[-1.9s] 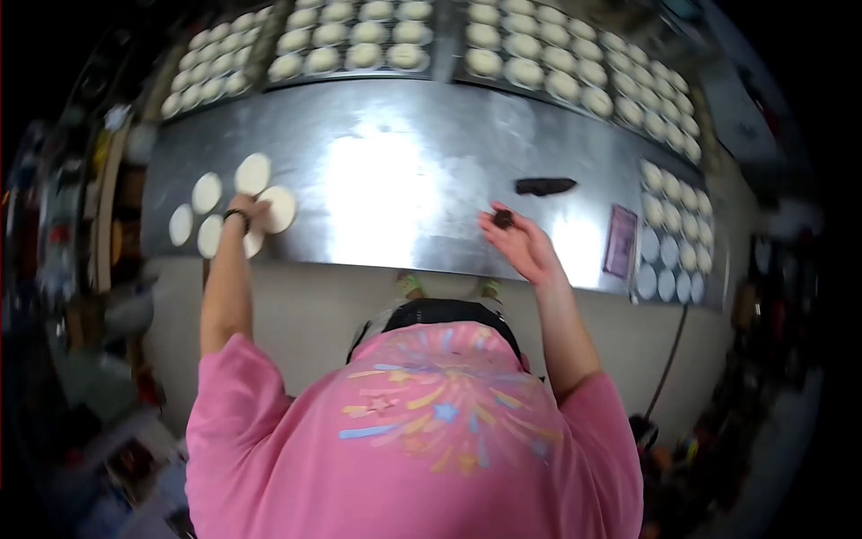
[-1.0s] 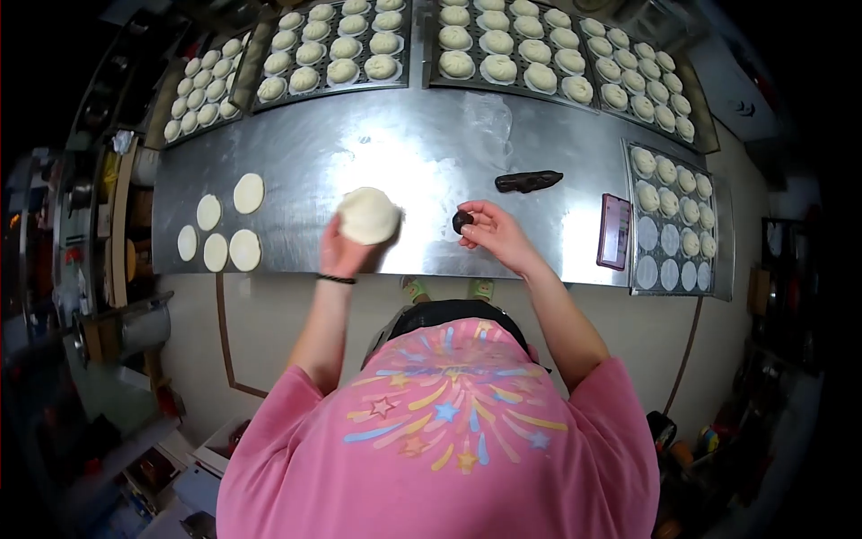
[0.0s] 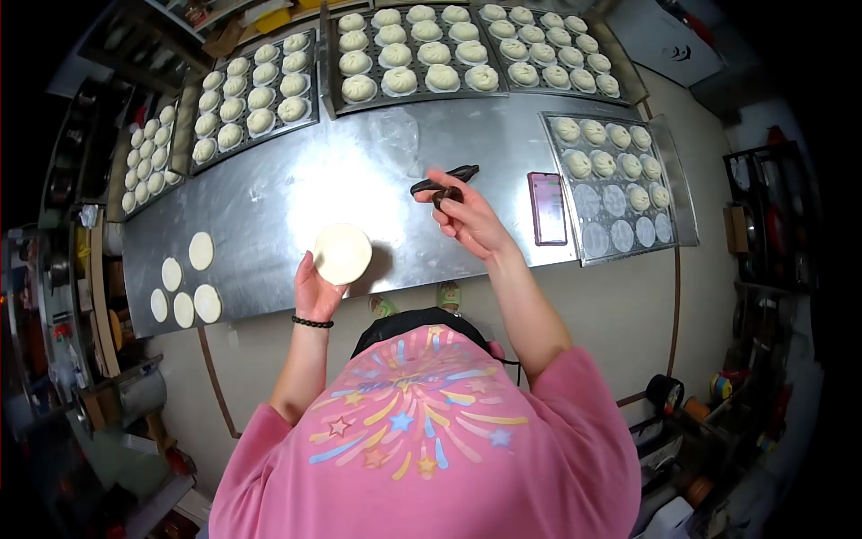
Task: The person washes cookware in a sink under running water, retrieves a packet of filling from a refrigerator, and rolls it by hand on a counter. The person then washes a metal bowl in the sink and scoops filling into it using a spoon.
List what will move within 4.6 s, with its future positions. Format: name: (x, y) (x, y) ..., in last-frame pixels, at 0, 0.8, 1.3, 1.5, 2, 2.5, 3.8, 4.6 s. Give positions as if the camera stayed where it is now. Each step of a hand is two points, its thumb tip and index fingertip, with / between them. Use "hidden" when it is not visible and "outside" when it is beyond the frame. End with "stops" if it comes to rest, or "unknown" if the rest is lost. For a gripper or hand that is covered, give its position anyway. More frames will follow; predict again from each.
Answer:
round white dough wrapper: (342, 253) (314, 255) (314, 255) (314, 255) (314, 255) hidden hidden hidden
large lump of dark brown filling: (450, 177) (438, 185) (464, 178) (495, 181) (603, 284) (642, 440) (723, 445) (778, 388)
left hand: (309, 252)/(335, 236) (355, 222)/(347, 205) (461, 192)/(452, 184) (494, 189)/(489, 159) (594, 353)/(658, 282) (632, 464)/(657, 464) (734, 453)/(740, 456) (778, 394)/(781, 394)
right hand: (448, 201)/(434, 181) (450, 161)/(459, 146) (470, 187)/(467, 169) (506, 168)/(494, 153) (619, 267)/(600, 252) (646, 467)/(655, 434) (728, 442)/(729, 441) (773, 402)/(777, 389)

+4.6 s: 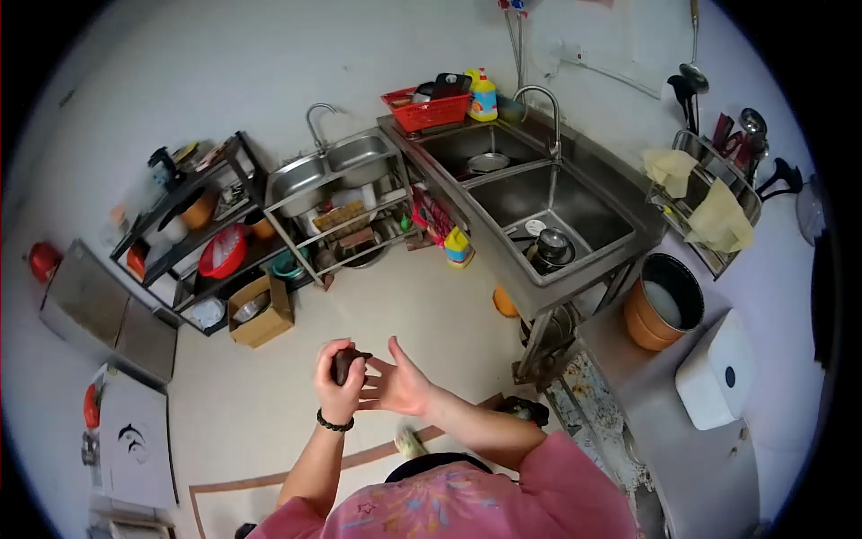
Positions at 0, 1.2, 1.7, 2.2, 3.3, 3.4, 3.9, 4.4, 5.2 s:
large lump of dark brown filling: (347, 365) (418, 135) (434, 137) (450, 138) (411, 130) (403, 132) (392, 135) (391, 133) (455, 144)
small metal bowl: (552, 244) (552, 244) (552, 244) (559, 243) (536, 158) (515, 147) (498, 158) (480, 161) (457, 142)
left hand: (359, 359)/(350, 345) (394, 120)/(408, 128) (452, 127)/(463, 131) (456, 131)/(462, 132) (406, 120)/(419, 125) (398, 123)/(410, 127) (385, 129)/(397, 133) (385, 129)/(395, 130) (456, 144)/(460, 136)
right hand: (394, 337)/(354, 357) (414, 131)/(416, 131) (428, 133)/(451, 125) (538, 239)/(557, 243) (535, 139)/(545, 147) (510, 135)/(521, 142) (502, 152)/(504, 159) (473, 165)/(478, 165) (450, 155)/(453, 152)

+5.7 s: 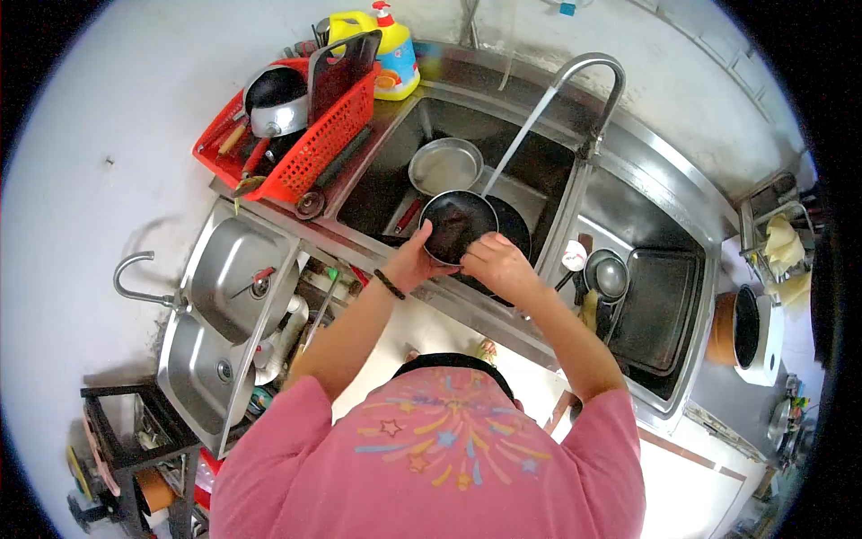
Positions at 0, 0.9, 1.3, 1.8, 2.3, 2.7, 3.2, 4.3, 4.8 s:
large lump of dark brown filling: (457, 226) (464, 236) (479, 240) (469, 242) (470, 241) (477, 237) (481, 236) (469, 233) (484, 232)
small metal bowl: (458, 226) (467, 236) (475, 230) (472, 235) (471, 240) (479, 230) (484, 229) (474, 224) (484, 224)
left hand: (426, 219)/(451, 225) (434, 220)/(453, 219) (438, 212)/(461, 213) (441, 218)/(455, 216) (437, 220)/(458, 221) (448, 197)/(476, 206) (451, 201)/(481, 213) (445, 202)/(466, 208) (455, 202)/(471, 202)
right hand: (467, 273)/(470, 261) (477, 231)/(475, 218) (463, 236)/(462, 215) (469, 242)/(458, 226) (492, 247)/(451, 212) (488, 253)/(464, 234) (495, 250)/(473, 224) (474, 249)/(458, 222) (479, 226)/(479, 212)

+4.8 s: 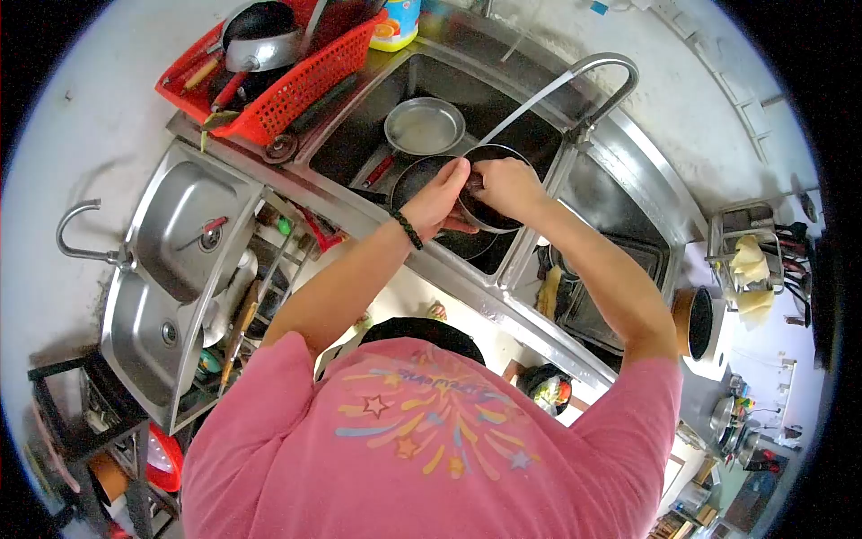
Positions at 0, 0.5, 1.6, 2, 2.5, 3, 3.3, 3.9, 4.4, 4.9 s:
large lump of dark brown filling: (485, 197) (483, 202) (474, 209) (476, 211) (445, 245) (396, 249) (396, 255) (399, 251) (407, 248) (405, 258)
small metal bowl: (496, 189) (487, 196) (487, 201) (483, 204) (453, 239) (398, 246) (395, 249) (402, 245) (407, 241) (407, 248)
left hand: (466, 162)/(474, 164) (448, 165)/(468, 178) (455, 165)/(471, 176) (452, 177)/(462, 183) (425, 222)/(427, 216) (363, 236)/(370, 231) (362, 237)/(371, 229) (370, 233)/(378, 229) (376, 228)/(382, 227) (373, 235)/(383, 232)
right hand: (479, 190)/(481, 176) (505, 205)/(482, 173) (493, 228)/(453, 189) (481, 206)/(481, 192) (454, 258)/(449, 228) (417, 259)/(391, 230) (405, 253)/(384, 233) (415, 253)/(407, 237) (407, 249)/(410, 246) (387, 256)/(390, 249)

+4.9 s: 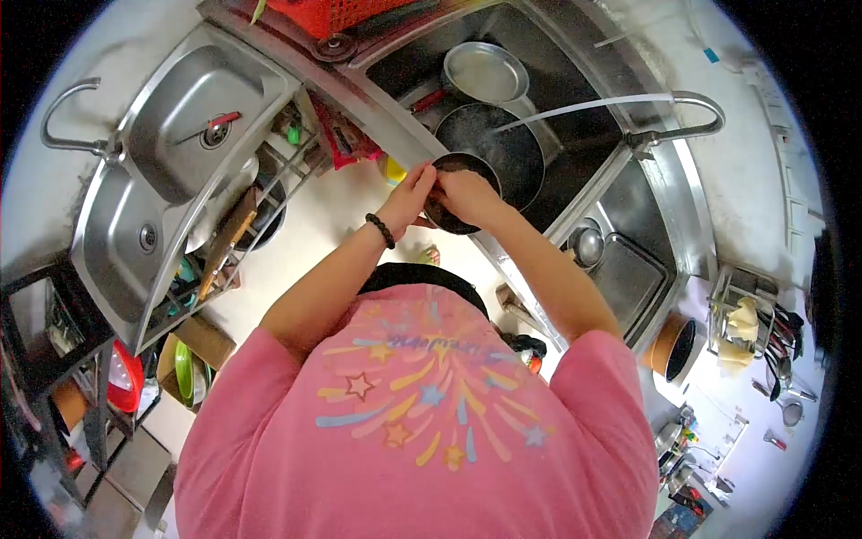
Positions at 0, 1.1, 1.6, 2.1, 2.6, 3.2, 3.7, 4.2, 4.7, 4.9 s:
large lump of dark brown filling: (454, 202) (448, 173) (461, 164) (524, 145) (590, 130) (527, 185) (539, 199) (493, 143) (388, 206) (406, 207)
small metal bowl: (462, 193) (459, 180) (464, 163) (593, 132) (593, 127) (536, 184) (544, 193) (493, 142) (390, 205) (408, 207)
left hand: (432, 169)/(435, 168) (433, 158)/(427, 158) (438, 143)/(430, 139) (602, 129)/(606, 95) (581, 88)/(562, 88) (527, 149)/(520, 156) (527, 154)/(529, 166) (464, 116)/(457, 116) (361, 182)/(382, 185) (384, 186)/(396, 189)
right hand: (435, 195)/(438, 188) (443, 191)/(470, 164) (488, 162)/(487, 145) (588, 129)/(580, 124) (622, 134)/(623, 119) (537, 181)/(537, 170) (545, 202)/(547, 175) (582, 95)/(580, 92) (579, 102)/(556, 85) (585, 96)/(570, 90)

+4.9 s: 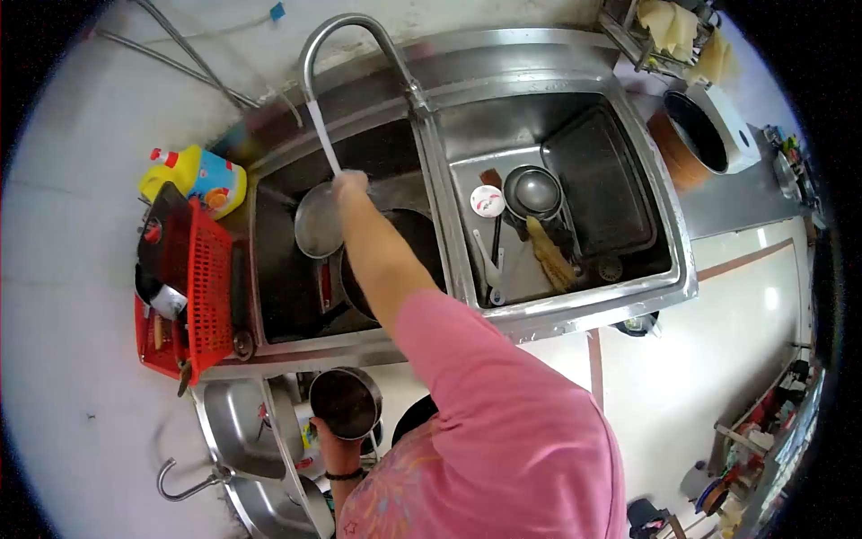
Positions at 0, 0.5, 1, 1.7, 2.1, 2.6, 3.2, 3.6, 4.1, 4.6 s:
large lump of dark brown filling: (343, 404) (373, 370) (357, 370) (306, 431) (267, 437) (281, 416) (307, 379) (324, 355) (588, 315) (749, 395)
small metal bowl: (345, 403) (375, 369) (356, 369) (307, 429) (267, 436) (282, 415) (310, 378) (327, 355) (593, 313) (750, 393)
metal spoon: hidden hidden hidden hidden hidden hidden hidden hidden (578, 478) (702, 470)
left hand: (310, 419)/(333, 398) (336, 382)/(365, 350) (321, 388)/(347, 362) (280, 443)/(297, 425) (244, 444)/(268, 428) unknown
right hand: (346, 158)/(342, 167) (412, 91)/(410, 109) (498, 186)/(502, 184) (323, 213)/(326, 209) (309, 237)/(307, 236) (377, 204)/(378, 203) (422, 94)/(439, 79) (503, 156)/(503, 157) (593, 469)/(589, 470) (691, 485)/(691, 484)

